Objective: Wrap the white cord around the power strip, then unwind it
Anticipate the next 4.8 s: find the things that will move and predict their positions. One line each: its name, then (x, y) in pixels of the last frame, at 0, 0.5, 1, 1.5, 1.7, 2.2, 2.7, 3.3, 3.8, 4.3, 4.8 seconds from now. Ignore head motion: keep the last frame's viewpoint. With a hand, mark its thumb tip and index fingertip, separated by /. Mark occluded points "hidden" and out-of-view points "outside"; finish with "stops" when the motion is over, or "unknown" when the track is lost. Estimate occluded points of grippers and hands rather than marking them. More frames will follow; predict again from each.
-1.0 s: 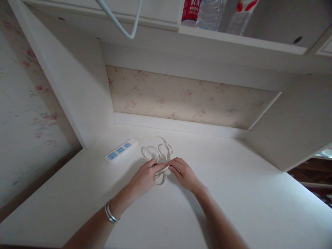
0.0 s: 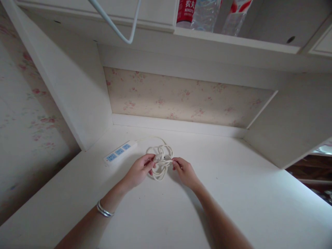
white power strip cord: (161, 160) (162, 161) (162, 162) (161, 160) (161, 160) (162, 160) (163, 158) (163, 157) (163, 156) (167, 155) (169, 155)
left hand: (156, 162)/(159, 159) (161, 170)/(166, 168) (157, 168)/(156, 165) (155, 161)/(155, 162) (155, 160)/(156, 164) (159, 165)/(158, 171) (160, 166)/(165, 164) (163, 169)/(168, 163) (163, 169)/(167, 167) (159, 167)/(162, 164) (167, 183)/(173, 183)
right hand: (175, 162)/(170, 163) (175, 162)/(170, 159) (169, 173)/(168, 164) (171, 172)/(170, 167) (171, 171)/(171, 165) (170, 172)/(169, 167) (169, 171)/(166, 166) (170, 168)/(165, 165) (167, 167)/(168, 169) (178, 158)/(178, 163) (177, 157)/(178, 158)

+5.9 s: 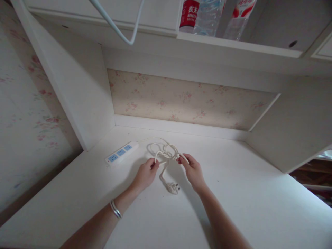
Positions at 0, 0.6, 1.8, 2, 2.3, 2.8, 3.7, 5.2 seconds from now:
left hand: (160, 162)/(160, 166) (156, 158)/(156, 162) (156, 158)/(157, 163) (156, 159)/(157, 164) (155, 161)/(155, 162) (165, 180)/(163, 169) (166, 170)/(169, 171) (154, 160)/(156, 158)
right hand: (182, 158)/(179, 158) (190, 160)/(193, 153) (172, 170)/(172, 168) (171, 170)/(172, 171) (171, 170)/(170, 171) (167, 165)/(166, 168) (166, 165)/(165, 174) (195, 153)/(191, 158)

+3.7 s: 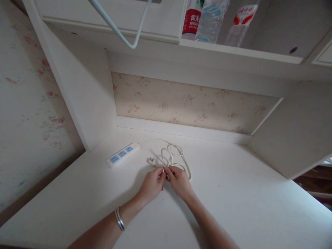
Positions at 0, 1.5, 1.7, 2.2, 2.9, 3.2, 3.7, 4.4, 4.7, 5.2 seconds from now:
white power strip cord: (170, 160) (173, 163) (172, 164) (174, 167) (172, 168) (172, 164) (171, 160) (173, 170) stops
left hand: (167, 172)/(169, 174) (155, 162)/(157, 160) (156, 165)/(159, 161) (159, 171)/(164, 167) (159, 169)/(161, 171) (159, 166)/(158, 170) (166, 175)/(163, 175) (153, 173)/(153, 167) (165, 176)/(163, 176) (168, 178)/(164, 186)
right hand: (167, 168)/(166, 176) (196, 156)/(192, 161) (197, 156)/(195, 158) (176, 145)/(177, 147) (156, 153)/(158, 157) (174, 137)/(171, 138) (169, 168)/(169, 172) (190, 160)/(188, 168) stops

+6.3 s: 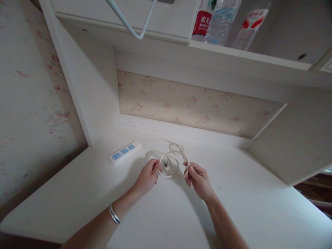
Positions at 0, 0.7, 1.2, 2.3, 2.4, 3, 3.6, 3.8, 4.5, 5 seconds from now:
white power strip cord: (171, 162) (170, 159) (170, 162) (173, 163) (173, 163) (175, 169) (173, 167) (174, 168) (184, 155) (192, 177)
left hand: (160, 163)/(161, 169) (159, 162)/(161, 166) (161, 164)/(162, 168) (168, 172)/(168, 177) (168, 172)/(168, 176) (168, 180)/(168, 187) (169, 174)/(168, 176) (170, 177)/(169, 179) (157, 162)/(158, 162) (173, 196)/(176, 200)
right hand: (189, 168)/(183, 166) (174, 171)/(174, 167) (180, 171)/(176, 165) (179, 169)/(179, 162) (179, 169)/(179, 161) (188, 172)/(181, 158) (183, 167)/(180, 161) (184, 166)/(182, 165) (250, 154)/(248, 149) (264, 155)/(260, 154)

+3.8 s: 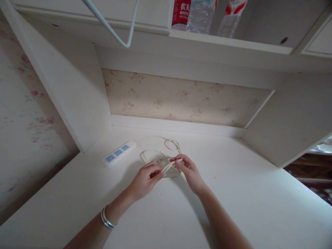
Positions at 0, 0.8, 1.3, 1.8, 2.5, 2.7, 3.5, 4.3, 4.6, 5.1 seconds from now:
white power strip cord: (168, 164) (176, 150) (187, 171) (186, 170) (182, 164) (183, 167) (192, 161) (193, 176) (189, 181) (183, 178)
left hand: (164, 174)/(163, 176) (150, 160)/(152, 160) (169, 192)/(172, 195) (171, 145)/(171, 146) (158, 133)/(158, 133) (150, 132)/(150, 132) (151, 148)/(151, 151) (148, 152)/(152, 147) (150, 151)/(152, 148) (158, 160)/(155, 159)
right hand: (177, 161)/(176, 160) (239, 143)/(237, 138) (254, 142)/(251, 141) unknown

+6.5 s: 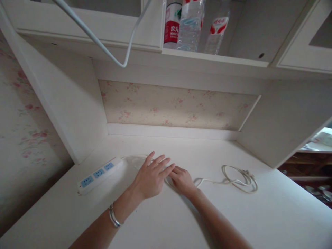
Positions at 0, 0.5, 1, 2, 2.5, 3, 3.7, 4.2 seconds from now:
white power strip cord: (197, 181) (168, 166) (167, 167) (178, 169) (170, 166) (164, 168) (167, 165) (172, 162)
left hand: (160, 174)/(171, 166) (129, 149)/(129, 150) (122, 158)/(115, 165) (166, 167)/(175, 164) (120, 154)/(134, 147) (129, 180)/(135, 181) (190, 170)/(191, 172) (169, 127)/(166, 132)
right hand: (172, 176)/(164, 174) (180, 177)/(175, 178) (188, 172)/(182, 171) (190, 171)/(185, 167) (198, 169)/(192, 163) (197, 168)/(192, 162) (202, 165)/(196, 161) (201, 167)/(196, 165)

